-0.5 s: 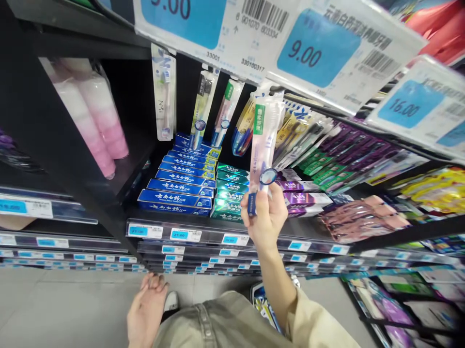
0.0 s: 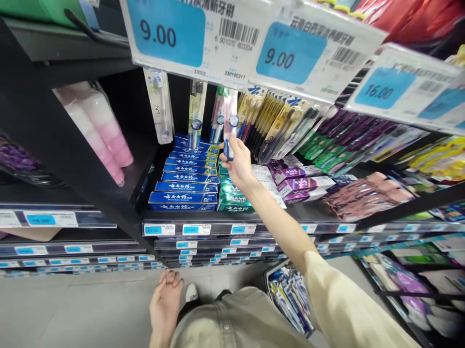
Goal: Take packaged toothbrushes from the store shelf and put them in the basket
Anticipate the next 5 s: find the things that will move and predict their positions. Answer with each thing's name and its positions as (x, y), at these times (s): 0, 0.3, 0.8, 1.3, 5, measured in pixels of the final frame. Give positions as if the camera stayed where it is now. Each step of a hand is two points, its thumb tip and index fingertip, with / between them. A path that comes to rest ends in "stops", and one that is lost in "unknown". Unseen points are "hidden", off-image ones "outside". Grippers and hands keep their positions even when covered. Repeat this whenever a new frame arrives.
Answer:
pink toothbrush pack with green label: (230, 122) (225, 120) (247, 119) hidden hidden
left hand: (167, 278)/(167, 273) (170, 275)/(170, 271) (201, 271)/(200, 267) (301, 317)/(297, 313) (438, 303)/(412, 299)
right hand: (231, 128)/(229, 141) (221, 124)/(220, 135) (287, 220)/(272, 214) outside (450, 336)/(436, 336)

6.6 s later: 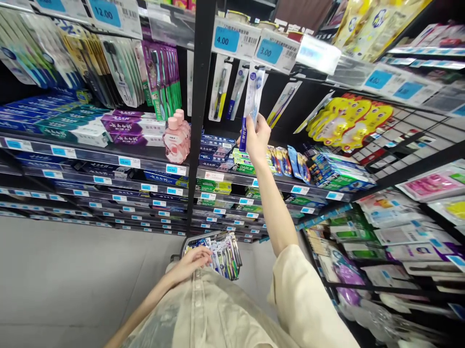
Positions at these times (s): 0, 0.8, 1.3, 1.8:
blue and white toothbrush pack: (251, 106) (238, 100) (234, 106) (234, 106)
left hand: (210, 257)/(213, 257) (177, 256)/(185, 252) (186, 263)/(189, 260) (191, 262)/(193, 262)
right hand: (249, 118)/(245, 111) (235, 95)/(233, 100) (235, 124)/(240, 117) (247, 239)/(238, 233)

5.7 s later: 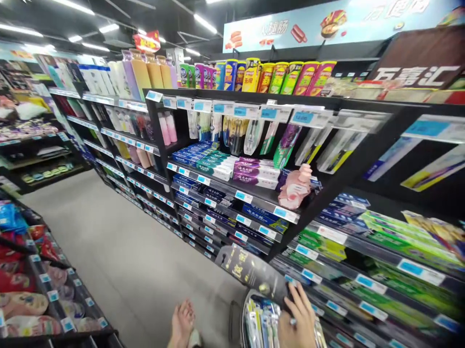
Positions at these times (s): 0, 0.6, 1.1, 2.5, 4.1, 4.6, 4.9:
gold and black toothbrush twin pack: (256, 274) (271, 233) (273, 245) (232, 139) hidden hidden hidden
right hand: (288, 305)/(281, 298) (260, 269)/(261, 262) (280, 268)/(278, 272) (233, 155)/(236, 160) (278, 321)/(277, 319) outside outside

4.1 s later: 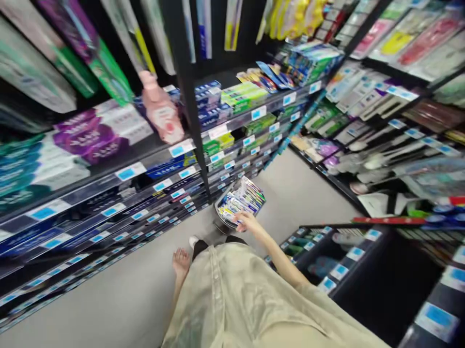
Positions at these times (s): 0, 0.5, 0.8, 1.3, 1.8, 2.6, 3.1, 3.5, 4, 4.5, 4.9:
blue and white toothbrush pack: hidden hidden hidden hidden hidden hidden hidden (246, 190) (262, 190) (262, 188) (230, 239)
right hand: (236, 216)/(235, 215) (251, 221)/(251, 221) (251, 217)/(251, 216) (252, 207)/(252, 207) (263, 209)/(263, 208) (269, 238)/(270, 237) (269, 239)/(271, 237) (274, 228)/(274, 227) (274, 201)/(271, 204) (280, 189)/(275, 190) (248, 238)/(244, 228)

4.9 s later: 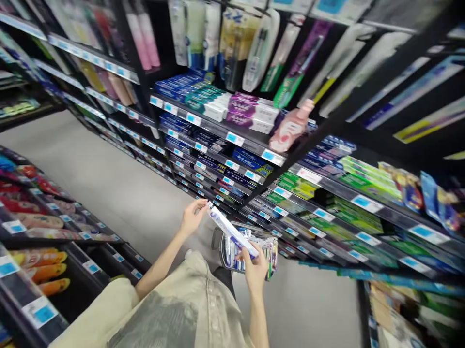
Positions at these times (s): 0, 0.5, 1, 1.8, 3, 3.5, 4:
blue and white toothbrush pack: (232, 230) (192, 222) (214, 226) (389, 137) (387, 92) (377, 88) (377, 88)
left hand: (208, 207)/(208, 202) (169, 205)/(167, 202) (198, 210)/(193, 207) (253, 252)/(247, 251) (249, 258)/(243, 257) unknown
right hand: (243, 247)/(245, 241) (203, 229)/(202, 233) (229, 240)/(227, 241) (435, 177)/(406, 169) (417, 110)/(401, 110) (399, 100)/(392, 99) (394, 104)/(380, 114)

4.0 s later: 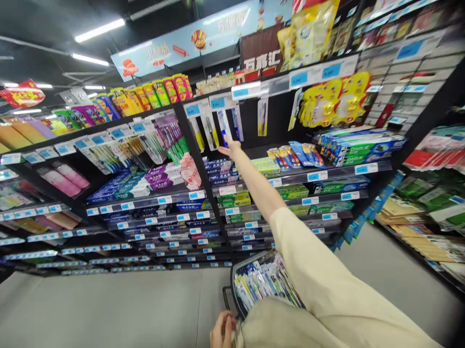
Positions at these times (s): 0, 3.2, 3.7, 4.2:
pink toothbrush pack with green label: hidden (213, 278) (174, 286) (132, 294)
left hand: (230, 313)/(235, 316) (216, 307)/(215, 301) unknown
right hand: (225, 135)/(229, 139) (212, 277)/(216, 280) unknown

